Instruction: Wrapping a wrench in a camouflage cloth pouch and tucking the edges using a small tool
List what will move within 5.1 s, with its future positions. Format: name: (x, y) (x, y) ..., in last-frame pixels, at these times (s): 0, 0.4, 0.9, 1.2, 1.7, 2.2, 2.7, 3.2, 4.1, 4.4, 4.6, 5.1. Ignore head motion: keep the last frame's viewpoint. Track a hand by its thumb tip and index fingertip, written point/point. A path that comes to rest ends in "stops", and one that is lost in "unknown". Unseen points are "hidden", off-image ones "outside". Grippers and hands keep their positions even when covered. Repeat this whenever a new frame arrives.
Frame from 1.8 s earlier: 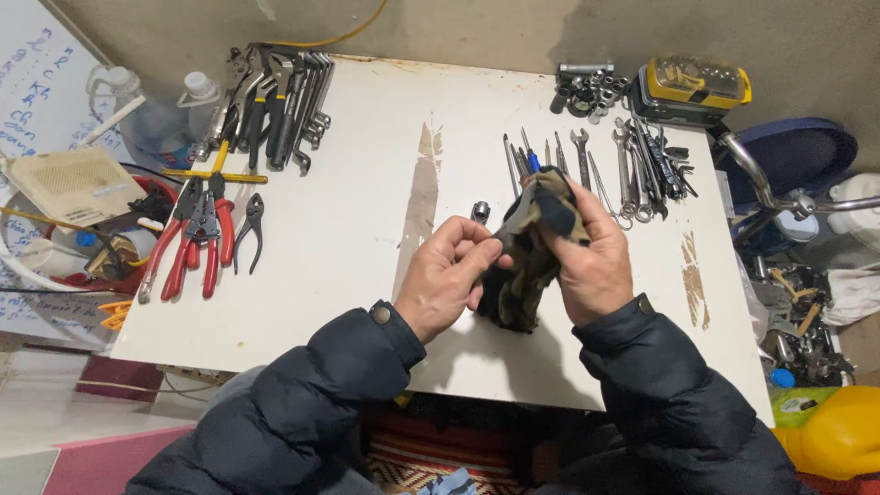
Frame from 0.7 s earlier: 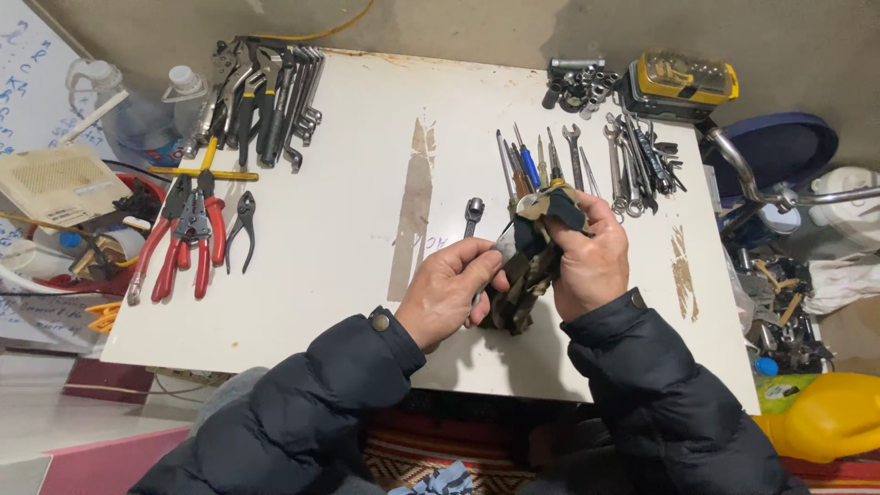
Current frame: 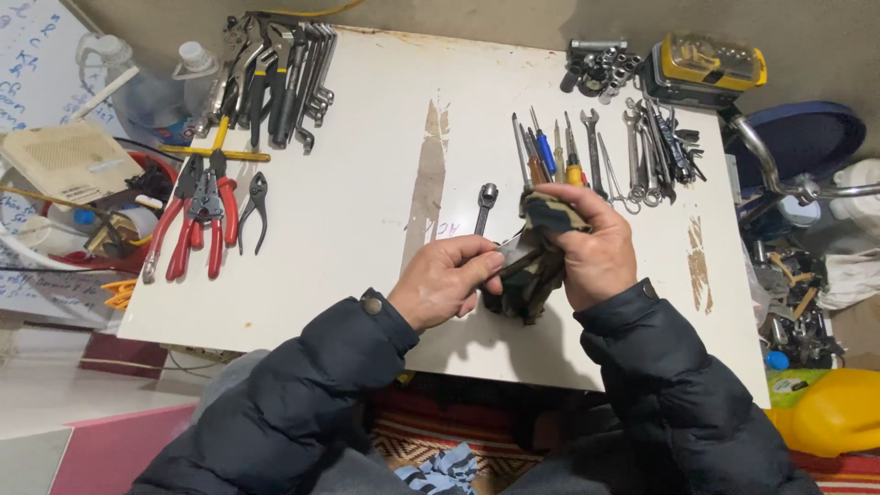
flat silver open-end wrench: (512, 250) (515, 239) (521, 248) (517, 254) (538, 247) (524, 253) (488, 237) (482, 246) (489, 192) (479, 226) (464, 222) (480, 196)
camouflage cloth: (539, 253) (547, 235) (546, 244) (545, 248) (565, 236) (545, 249) (541, 241) (514, 243) (487, 240) (512, 239) (488, 238) (480, 236)
left hand: (496, 255)/(504, 261) (497, 247)/(507, 254) (507, 252)/(516, 259) (504, 260)/(512, 264) (523, 257)/(534, 260) (510, 258)/(520, 259) (462, 202)/(496, 237) (449, 202)/(490, 240) (439, 190)/(480, 213) (442, 187)/(487, 214) (438, 185)/(477, 214) (439, 188)/(473, 216)
right hand: (532, 227)/(540, 181) (554, 199)/(565, 168) (549, 208)/(556, 182) (543, 230)/(555, 198) (570, 189)/(587, 175) (537, 214)/(541, 187) (555, 213)/(572, 162) (540, 213)/(523, 181) (509, 231)/(485, 202) (542, 213)/(530, 180) (501, 228)/(491, 196) (498, 235)/(483, 201)

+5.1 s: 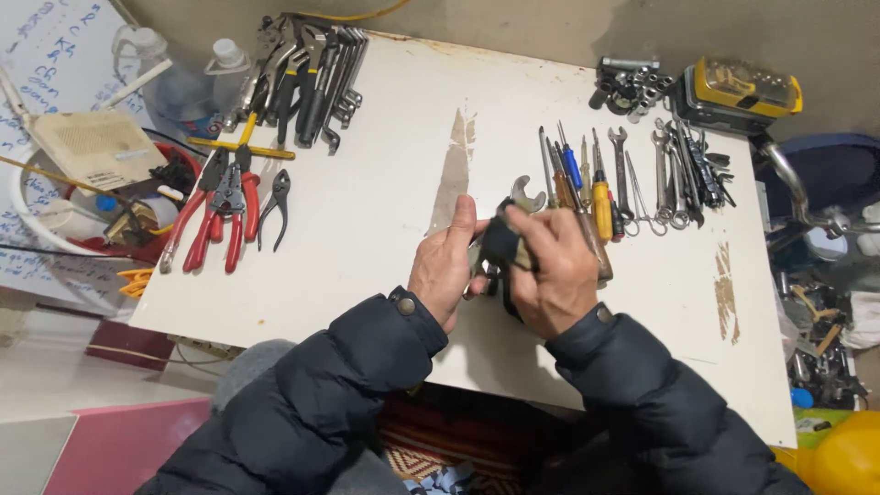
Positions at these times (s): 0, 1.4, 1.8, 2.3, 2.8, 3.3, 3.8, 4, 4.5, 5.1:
flat silver open-end wrench: (509, 208) (502, 235) (495, 233) (501, 223) (506, 213) (513, 220) (510, 216) (506, 217) (515, 228) (511, 230)
camouflage cloth: (506, 249) (533, 255) (526, 247) (513, 243) (546, 250) (553, 247) (556, 241) (539, 244) (548, 246) (540, 252)
left hand: (468, 197)/(499, 229) (472, 191)/(508, 223) (466, 187)/(503, 218) (478, 178)/(516, 226) (463, 170)/(514, 207) (473, 182)/(510, 215) (472, 174)/(510, 215) (471, 169)/(513, 217) (493, 184)/(517, 222) (486, 182)/(517, 224)
right hand: (524, 249)/(511, 213) (560, 226)/(553, 188) (530, 224)/(540, 189) (527, 241)/(512, 201) (567, 210)/(566, 162) (589, 199)/(590, 158) (593, 191)/(596, 148) (561, 201)/(558, 165) (588, 203)/(578, 163) (578, 215)/(560, 173)

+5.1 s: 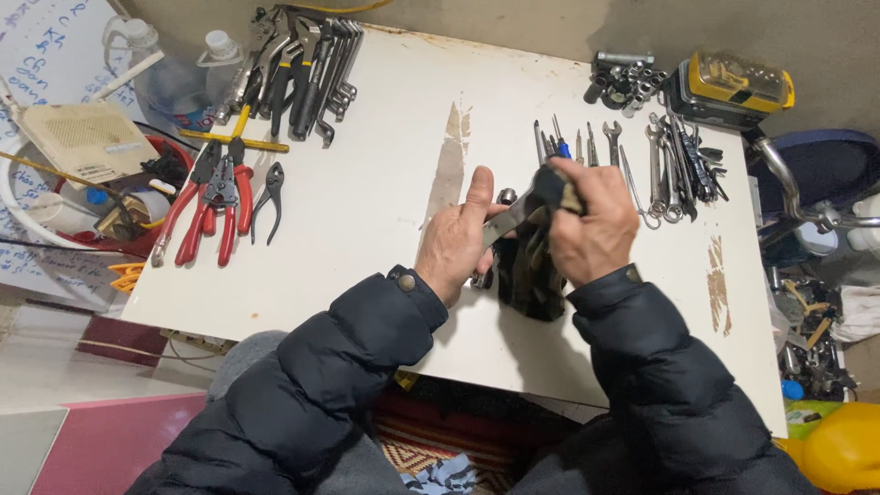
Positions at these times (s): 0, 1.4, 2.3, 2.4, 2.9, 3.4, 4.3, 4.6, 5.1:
flat silver open-end wrench: (507, 220) (508, 216) (506, 225) (503, 219) (484, 253) (504, 215) (506, 214) (517, 195) (502, 210)
camouflage cloth: (536, 243) (559, 230) (545, 239) (551, 236) (507, 233) (536, 235) (549, 238) (496, 245) (542, 236)
left hand: (483, 171)/(513, 214) (482, 177)/(512, 209) (472, 168)/(512, 224) (471, 165)/(516, 221) (484, 182)/(502, 237) (496, 208)/(504, 209) (491, 216)/(500, 210) (485, 222)/(494, 208) (491, 213)/(501, 203)
right hand: (574, 206)/(556, 164) (603, 165)/(616, 144) (571, 186)/(573, 170) (585, 175)/(588, 157) (517, 242)/(515, 195) (566, 216)/(558, 176) (584, 174)/(584, 162) (503, 244)/(494, 206) (577, 199)/(572, 161)

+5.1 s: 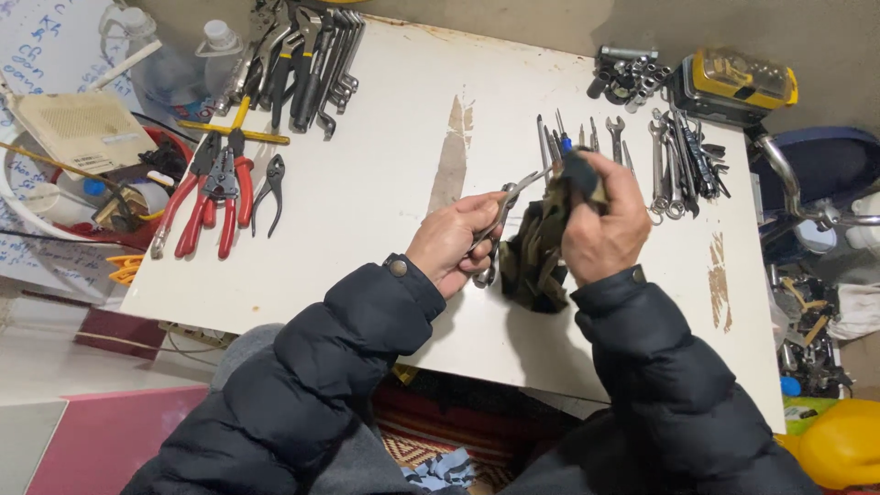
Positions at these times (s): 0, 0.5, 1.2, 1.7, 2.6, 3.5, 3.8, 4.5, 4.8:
flat silver open-end wrench: (506, 203) (502, 226) (499, 223) (489, 231) (488, 232) (513, 217) (506, 228) (510, 228) (481, 244)
camouflage cloth: (546, 230) (523, 235) (523, 234) (514, 231) (514, 231) (539, 237) (550, 232) (551, 231) (507, 234)
left hand: (495, 206)/(505, 197) (501, 223)/(508, 207) (497, 211)/(506, 203) (498, 205)/(507, 199) (501, 204)/(508, 201) (510, 214)/(517, 208) (508, 210)/(518, 204) (511, 211)/(520, 203) (502, 212)/(509, 198)
right hand: (582, 193)/(578, 154) (551, 203)/(523, 174) (549, 211)/(526, 178) (530, 251)/(523, 179) (535, 208)/(516, 180) (559, 186)/(570, 168) (591, 187)/(606, 165) (587, 172)/(600, 157) (504, 232)/(503, 191)

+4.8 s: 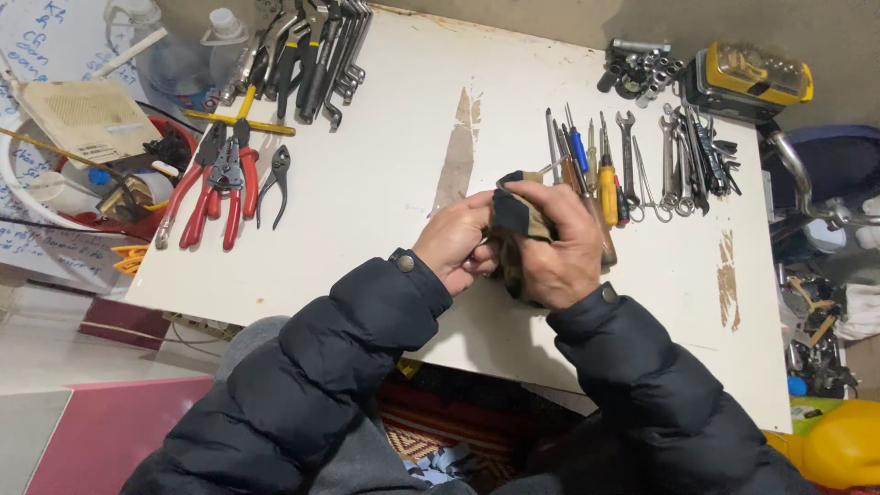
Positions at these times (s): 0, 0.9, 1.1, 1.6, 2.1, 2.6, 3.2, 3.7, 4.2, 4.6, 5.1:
flat silver open-end wrench: (487, 238) (536, 182) (490, 239) (520, 210) (534, 180) (521, 211) (487, 232) (515, 215) (489, 231) (518, 212) (515, 211)
camouflage cloth: (514, 228) (514, 236) (518, 234) (545, 227) (510, 235) (546, 226) (520, 237) (543, 231) (525, 239) (544, 228) (542, 231)
left hand: (509, 206)/(516, 192) (503, 221)/(516, 204) (504, 226)/(516, 211) (515, 207)/(528, 201) (502, 215)/(510, 204) (514, 208)/(526, 201) (502, 212)/(516, 195) (513, 208)/(524, 201) (500, 218)/(512, 197) (510, 208)/(522, 200) (512, 204)/(523, 195)
right hand: (510, 226)/(511, 184) (509, 220)/(504, 191) (519, 217)/(514, 177) (565, 176)/(579, 152) (506, 220)/(505, 193) (581, 176)/(575, 156) (519, 228)/(508, 190) (574, 188)/(567, 157) (522, 223)/(515, 186) (577, 189)/(560, 161) (574, 189)/(574, 151)

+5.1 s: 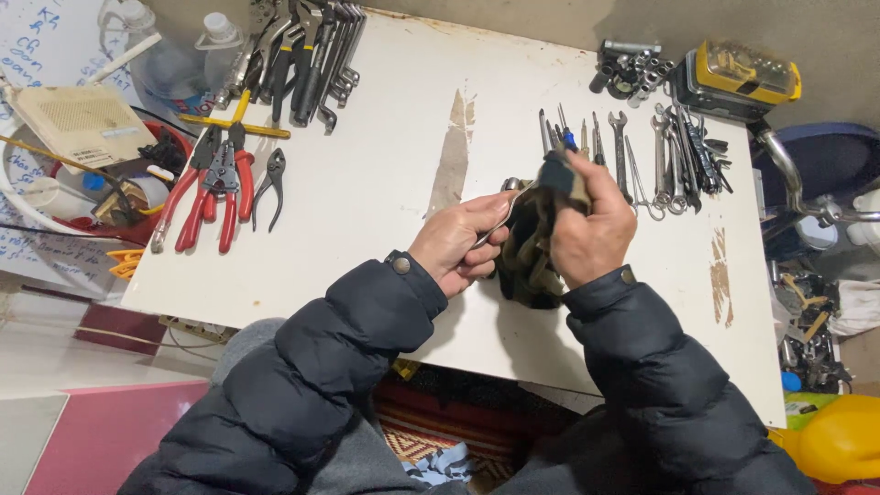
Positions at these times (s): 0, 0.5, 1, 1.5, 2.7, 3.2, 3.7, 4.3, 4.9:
flat silver open-end wrench: (509, 210) (509, 212) (483, 232) (519, 171) (498, 227) (519, 223) (513, 224) (506, 230) (502, 227)
camouflage cloth: (536, 230) (538, 230) (511, 232) (497, 237) (528, 227) (536, 227) (541, 225) (532, 227) (527, 227)
left hand: (506, 203)/(517, 195) (507, 201)/(519, 195) (504, 203)/(517, 183) (491, 197)/(503, 179) (502, 175)/(518, 219) (515, 197)/(528, 220) (512, 194)/(527, 221) (510, 190)/(524, 219) (504, 187)/(519, 219)
right hand: (567, 188)/(566, 150) (566, 189)/(560, 150) (537, 239)/(507, 192) (512, 237)/(485, 203) (552, 199)/(530, 168) (563, 185)/(553, 151) (562, 183)/(566, 149) (549, 186)/(548, 167) (555, 196)/(533, 173)

